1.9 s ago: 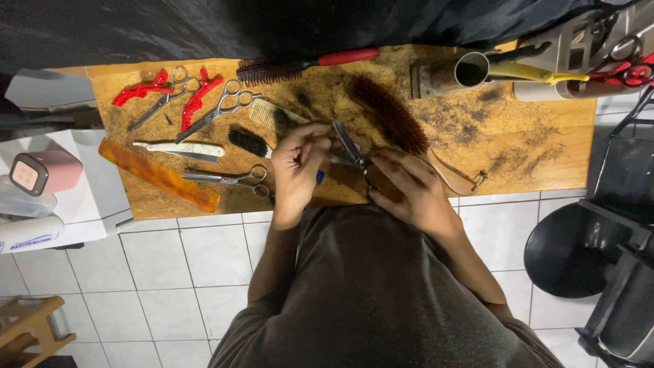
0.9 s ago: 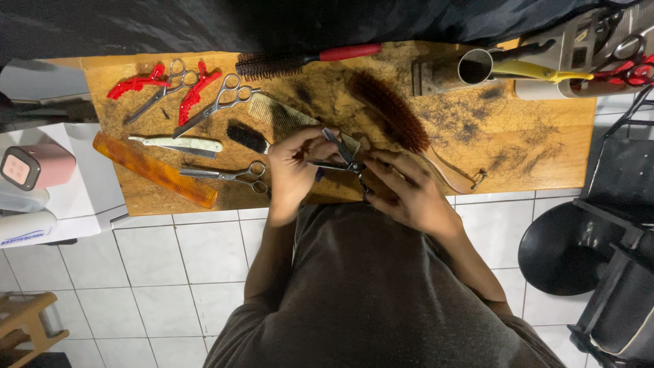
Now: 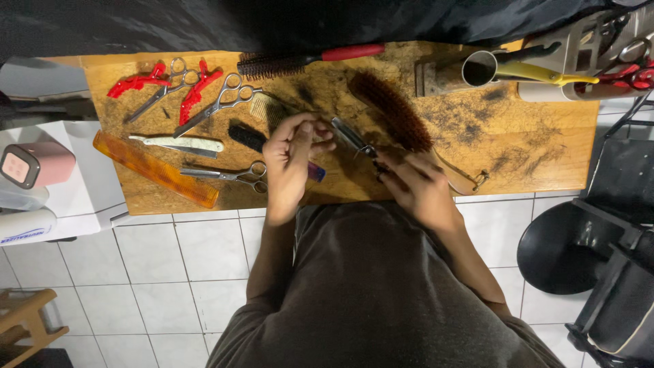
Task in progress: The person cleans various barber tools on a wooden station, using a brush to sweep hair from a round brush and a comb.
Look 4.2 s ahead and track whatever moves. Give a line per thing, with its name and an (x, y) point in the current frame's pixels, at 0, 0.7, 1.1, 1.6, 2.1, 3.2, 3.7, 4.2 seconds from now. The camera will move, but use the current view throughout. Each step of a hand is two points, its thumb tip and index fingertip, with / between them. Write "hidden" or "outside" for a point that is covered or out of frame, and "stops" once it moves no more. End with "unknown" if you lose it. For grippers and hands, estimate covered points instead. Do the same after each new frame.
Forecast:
black-handled thinning scissors: (369, 151) (372, 150) (374, 147) (366, 156) (362, 162) (368, 155) (396, 196) (380, 171)
left hand: (307, 126)/(319, 117) (336, 141)/(340, 126) (329, 136)/(331, 128) (322, 132)/(332, 122) (341, 144)/(339, 134) (311, 129)/(324, 119) (304, 129)/(351, 118) (339, 139)/(348, 114)
right hand: (381, 176)/(382, 152) (381, 179)/(388, 147) (383, 179)/(392, 148) (379, 186)/(383, 153) (375, 193)/(378, 158) (383, 180)/(382, 154) (428, 237)/(387, 203) (402, 213)/(377, 179)

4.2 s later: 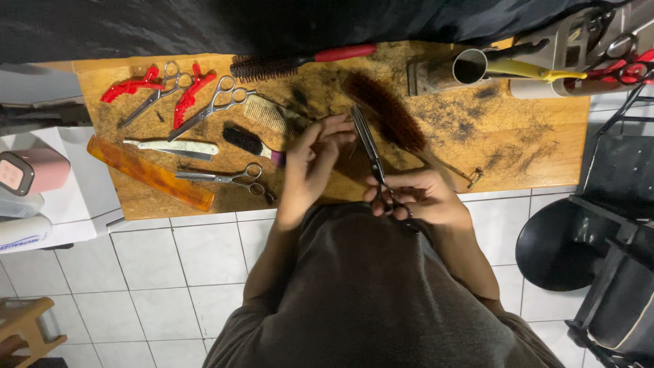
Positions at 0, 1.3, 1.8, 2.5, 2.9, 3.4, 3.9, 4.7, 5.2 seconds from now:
black-handled thinning scissors: (377, 170) outside (607, 144) (567, 61) stops
wooden brush with reddish-brown bristles: (403, 130) (403, 130) (403, 130) (403, 130) (403, 130) (383, 126) (357, 129) (337, 68) (355, 96)
round hairbrush with red handle: (302, 59) (302, 59) (302, 59) (302, 59) (302, 59) (302, 59) (302, 59) (302, 59) (262, 79)
left hand: (335, 139)/(344, 114) (560, 152)/(594, 132) (564, 163)/(605, 136) (540, 161)/(567, 153) (447, 145)/(460, 131) (346, 149)/(348, 137) (330, 124)/(329, 115) (301, 82)/(304, 67) (304, 95)/(305, 85)
right hand: (400, 211)/(374, 178) (564, 170)/(584, 178) (529, 149)/(548, 145) (548, 153)/(581, 168) (448, 157)/(458, 150) (385, 158)/(407, 129) (372, 153)/(383, 112) (365, 95)/(364, 54) (371, 128)/(383, 86)

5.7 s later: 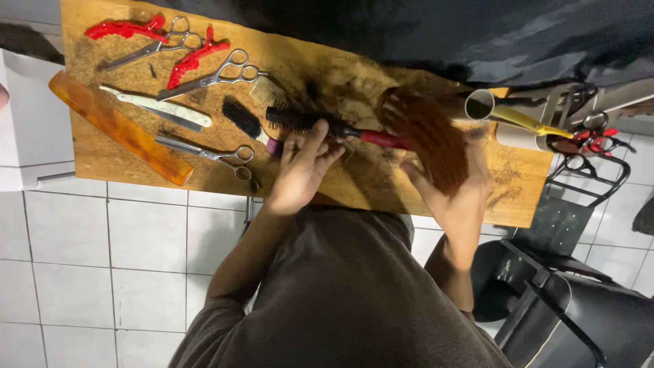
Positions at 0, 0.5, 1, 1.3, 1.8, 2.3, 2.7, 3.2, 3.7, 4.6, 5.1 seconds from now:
wooden brush with reddish-brown bristles: (439, 158) (385, 151) (413, 132) (380, 147) (426, 127) (409, 131) (371, 148) (392, 141) (428, 124) (349, 156) (384, 144)
round hairbrush with red handle: (337, 129) (344, 132) (314, 129) (323, 126) (324, 126) (334, 148) (335, 127) (320, 124) (329, 125) (330, 127) (333, 122)
left hand: (320, 125)/(309, 143) (325, 147)/(329, 135) (301, 142)/(300, 123) (315, 146)/(306, 115) (316, 152)/(304, 119) (326, 167)/(326, 142) (324, 146)/(313, 114) (304, 135)/(302, 106) (322, 141)/(315, 116) (297, 127)/(304, 107) (313, 137)/(312, 123)
right hand: (406, 166)/(433, 134) (396, 185)/(402, 149) (411, 166)/(427, 137) (383, 184)/(396, 182) (417, 169)/(435, 140) (405, 164)/(420, 139) (378, 187)/(393, 155) (390, 173)/(404, 149) (419, 166)/(437, 140) (360, 191)/(376, 161) (384, 177)/(398, 151)

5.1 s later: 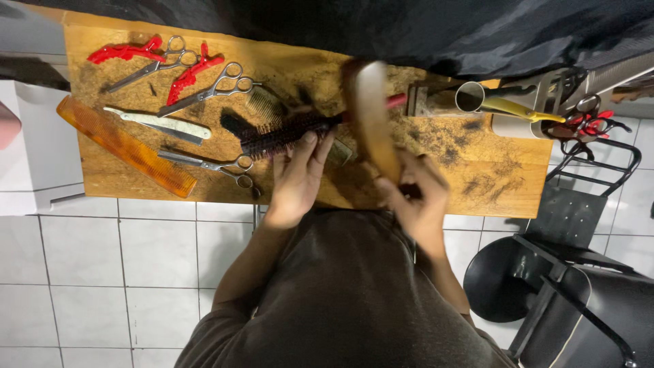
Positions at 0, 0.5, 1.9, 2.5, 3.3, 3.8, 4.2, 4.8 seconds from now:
wooden brush with reddish-brown bristles: (376, 143) (413, 125) (406, 147) (411, 127) (453, 108) (400, 136) (415, 134) (414, 121)
round hairbrush with red handle: (325, 125) (319, 127) (322, 128) (356, 163) (359, 174) (346, 164) (344, 162) (349, 168)
left hand: (308, 141)/(306, 128) (302, 138)/(297, 116) (334, 142)/(330, 117) (359, 181)/(360, 182) (358, 190)/(351, 189) (346, 173)/(352, 168) (345, 172)/(343, 180) (350, 181)/(347, 169)
right hand: (380, 177)/(392, 150) (407, 166)/(424, 139) (406, 181)/(410, 161) (415, 155)/(432, 125) (442, 138)/(469, 108) (408, 159)/(422, 134) (413, 166)/(428, 135) (409, 164)/(426, 131)

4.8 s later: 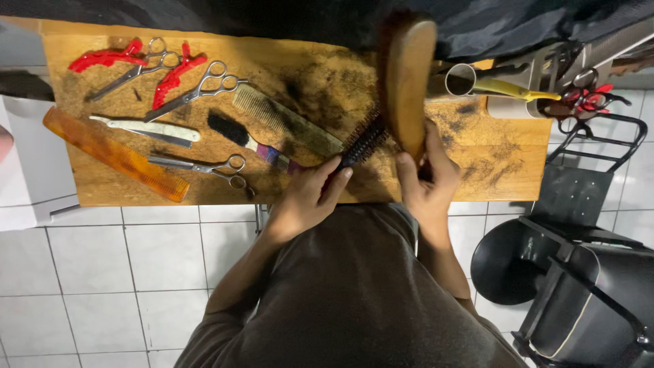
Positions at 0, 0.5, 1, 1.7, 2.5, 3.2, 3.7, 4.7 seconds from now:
wooden brush with reddish-brown bristles: (408, 110) (378, 126) (391, 126) (415, 115) (422, 108) (432, 86) (372, 134) (423, 128)
round hairbrush with red handle: (345, 163) (315, 147) (324, 151) (332, 159) (323, 155) (338, 168) (330, 159) (341, 156)
left hand: (346, 175)/(344, 164) (322, 158)/(326, 162) (331, 158)/(331, 168) (336, 168)/(334, 181) (324, 170)/(325, 168) (337, 183)/(334, 167) (328, 174)/(319, 158) (335, 174)/(333, 173)
right hand: (405, 155)/(420, 120) (390, 161)/(408, 132) (389, 168)/(404, 134) (410, 161)/(421, 125) (413, 150)/(418, 118) (419, 124)/(447, 92) (382, 163)/(387, 140) (430, 155)/(430, 140)

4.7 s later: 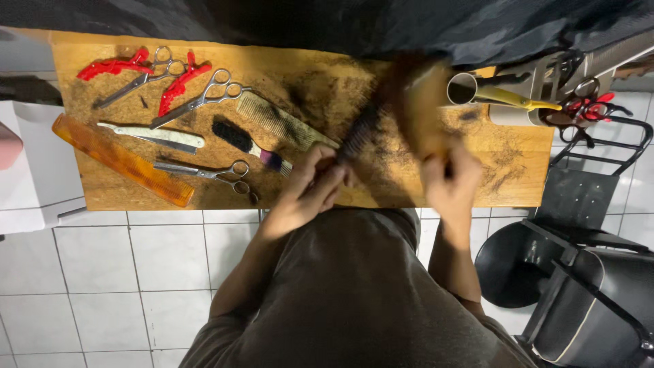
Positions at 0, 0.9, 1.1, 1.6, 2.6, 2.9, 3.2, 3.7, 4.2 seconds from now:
wooden brush with reddish-brown bristles: (425, 128) (372, 155) (420, 109) (376, 143) (438, 115) (386, 141) (450, 102) (395, 131) (367, 159)
round hairbrush with red handle: (343, 156) (357, 139) (342, 157) (345, 146) (344, 162) (345, 147) (344, 158) (331, 152) (337, 134)
left hand: (337, 175)/(335, 173) (319, 159)/(332, 169) (337, 185)/(333, 164) (329, 168)/(341, 172) (347, 175)/(339, 169) (335, 169)/(330, 174) (341, 170)/(337, 175) (337, 167)/(334, 172) (327, 159)/(333, 168)
right hand: (432, 155)/(432, 139) (377, 181)/(388, 153) (421, 137)/(431, 116) (386, 163)/(403, 139) (446, 145)/(436, 127) (393, 164)/(406, 140) (441, 126)/(454, 106) (396, 149)/(423, 123) (373, 188)/(387, 159)

